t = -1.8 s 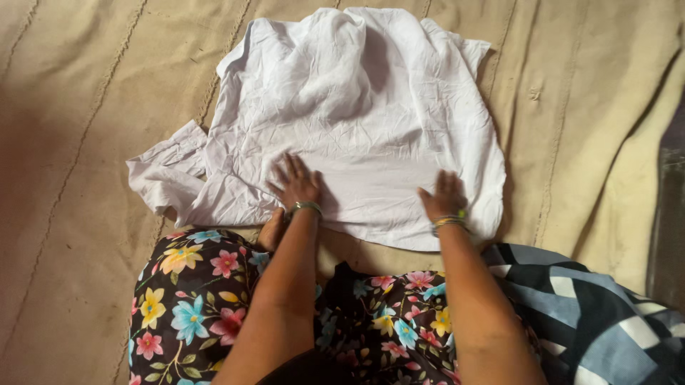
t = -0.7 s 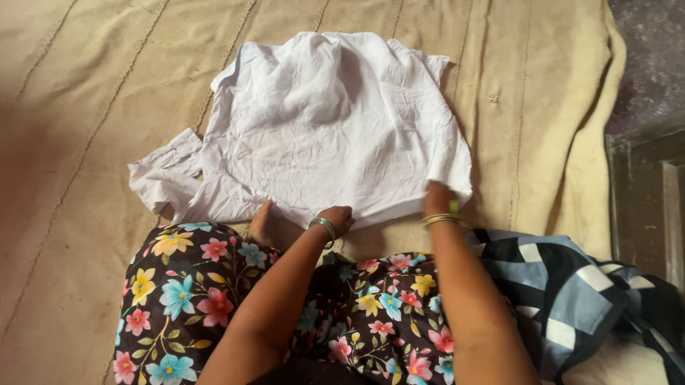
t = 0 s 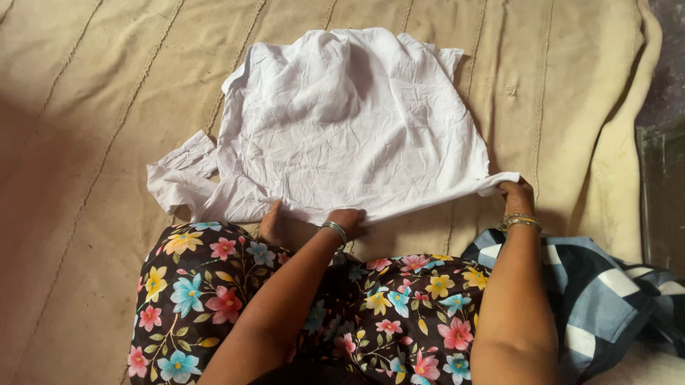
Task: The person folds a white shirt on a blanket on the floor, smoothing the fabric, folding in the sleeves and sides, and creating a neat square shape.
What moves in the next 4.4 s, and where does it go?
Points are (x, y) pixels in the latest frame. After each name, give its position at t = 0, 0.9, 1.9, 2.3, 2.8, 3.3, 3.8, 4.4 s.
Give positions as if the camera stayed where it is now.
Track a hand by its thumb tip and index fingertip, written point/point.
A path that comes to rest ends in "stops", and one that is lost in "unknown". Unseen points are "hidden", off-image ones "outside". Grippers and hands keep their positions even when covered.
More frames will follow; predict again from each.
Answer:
white long-sleeved shirt: (347, 130) (349, 129) (337, 122) (337, 116) (335, 126) (331, 148) (325, 143) (319, 147)
left hand: (366, 232)/(361, 220) (228, 125)/(227, 123) (301, 186)/(302, 152) (281, 161)/(279, 152) (263, 192)/(266, 184) (311, 202)/(319, 193) (312, 212)/(304, 174) (326, 224)/(328, 183)
right hand: (502, 184)/(498, 177) (504, 175)/(504, 176) (422, 188)/(432, 159) (443, 188)/(432, 162) (456, 201)/(451, 197) (419, 215)/(420, 195) (421, 200)/(454, 184) (368, 218)/(385, 191)

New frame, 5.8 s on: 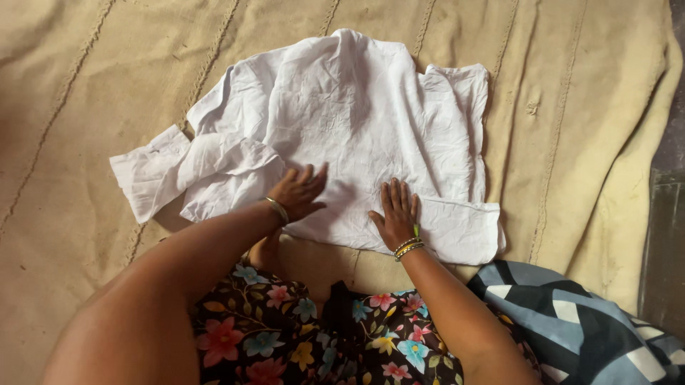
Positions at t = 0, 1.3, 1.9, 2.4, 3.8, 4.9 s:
white long-sleeved shirt: (345, 152) (345, 152) (356, 147) (361, 152) (377, 148) (370, 144)
left hand: (325, 207)/(323, 175) (318, 223)/(335, 192) (317, 219)/(332, 189) (322, 220)/(334, 192) (331, 207)/(333, 191) (285, 190)/(295, 171)
right hand: (370, 213)/(385, 183) (371, 205)/(388, 175) (249, 173)/(232, 152) (439, 183)/(432, 181) (473, 206)/(461, 184) (456, 198)/(442, 180)

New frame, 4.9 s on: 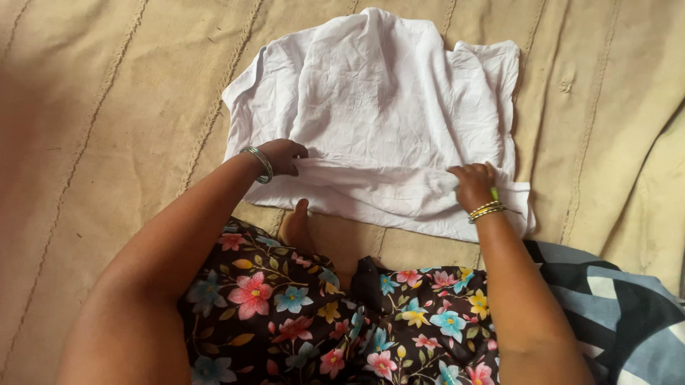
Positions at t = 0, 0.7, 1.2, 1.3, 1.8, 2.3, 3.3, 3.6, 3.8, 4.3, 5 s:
left hand: (295, 175)/(306, 158) (278, 184)/(275, 184) (311, 183)/(307, 179) (316, 188)/(319, 178) (310, 197)/(326, 153) (303, 194)/(320, 150) (343, 215)/(357, 170) (353, 198)/(343, 152) (387, 191)/(380, 154) (365, 157)/(342, 132) (391, 165)/(382, 137)
right hand: (459, 185)/(446, 167) (485, 241)/(481, 225) (465, 206)/(477, 216) (465, 205)/(472, 203) (494, 200)/(488, 178) (507, 197)/(509, 190) (430, 207)/(464, 177) (453, 193)/(486, 171) (407, 181)/(427, 153) (434, 167)/(456, 150) (417, 152)/(431, 131)

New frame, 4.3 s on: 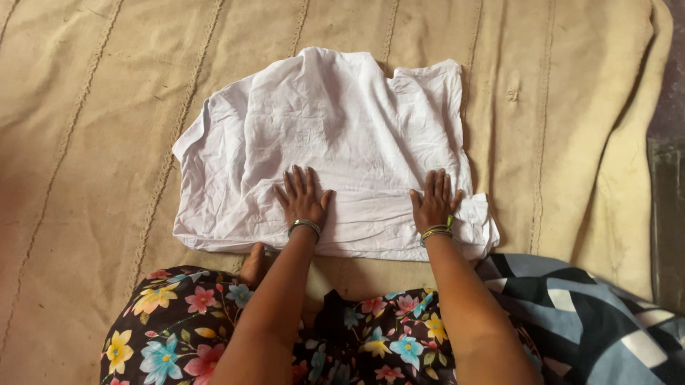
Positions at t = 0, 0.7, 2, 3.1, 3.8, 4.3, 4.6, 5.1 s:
white long-sleeved shirt: (326, 163) (326, 163) (318, 161) (316, 164) (317, 172) (352, 168) (349, 160) (334, 192)
left hand: (332, 190)/(307, 167) (361, 195)/(349, 167) (359, 196)/(347, 168) (358, 196)/(347, 169) (354, 117)/(373, 98) (287, 109)/(281, 88) (209, 65)/(204, 50) (202, 207)/(183, 191)
right hand: (410, 191)/(431, 171) (392, 177)/(404, 153) (405, 157)/(423, 134) (436, 128)/(440, 120) (426, 170)/(432, 147) (567, 149)/(565, 149) (572, 164)/(567, 163) (511, 213)/(520, 213)

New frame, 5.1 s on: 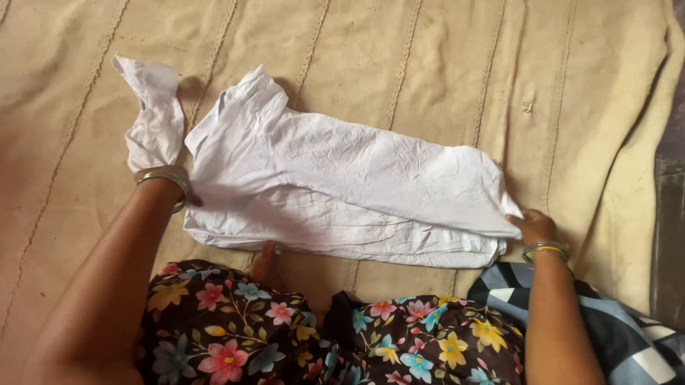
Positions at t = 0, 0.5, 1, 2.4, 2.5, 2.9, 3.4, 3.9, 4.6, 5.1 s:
white long-sleeved shirt: (342, 187) (332, 185) (330, 185) (335, 184) (331, 184) (326, 177) (326, 177) (338, 178) (335, 174) (335, 174)
left hand: (201, 196)/(179, 178) (300, 167)/(290, 129) (299, 175)/(281, 133) (279, 190)/(287, 171) (291, 200)/(287, 175) (311, 157)/(303, 120) (301, 139)/(283, 101) (304, 143)/(293, 109) (344, 166)/(332, 127) (329, 161)/(307, 131)
right hand: (507, 213)/(514, 213) (489, 177)/(493, 184) (476, 171)/(475, 169) (512, 206)/(513, 195) (504, 185)/(512, 172) (420, 173)/(438, 150) (471, 144)/(495, 131) (488, 145)/(495, 152) (386, 170)/(402, 144) (401, 164)/(426, 145)

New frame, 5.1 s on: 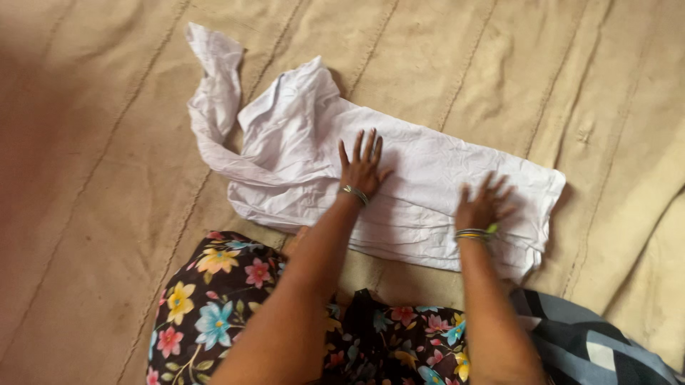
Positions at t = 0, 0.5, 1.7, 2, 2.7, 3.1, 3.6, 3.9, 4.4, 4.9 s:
white long-sleeved shirt: (390, 182) (390, 182) (381, 171) (390, 178) (381, 182) (382, 183) (393, 190) (400, 190) (387, 185) (389, 187)
left hand: (393, 170)/(378, 137) (371, 169)/(348, 141) (370, 163)/(347, 138) (371, 164)/(350, 140) (365, 162)/(343, 140) (366, 165)/(344, 142) (394, 207)/(373, 186) (400, 205)/(367, 181) (396, 194)/(374, 200) (352, 84)/(328, 70)
right hand: (462, 188)/(493, 174) (436, 185)/(466, 173) (405, 116)/(413, 108) (364, 133)/(356, 112) (522, 212)/(527, 202) (508, 208)/(521, 196) (526, 239)/(526, 234) (590, 223)/(589, 223) (515, 217)/(528, 209) (502, 214)/(512, 215)

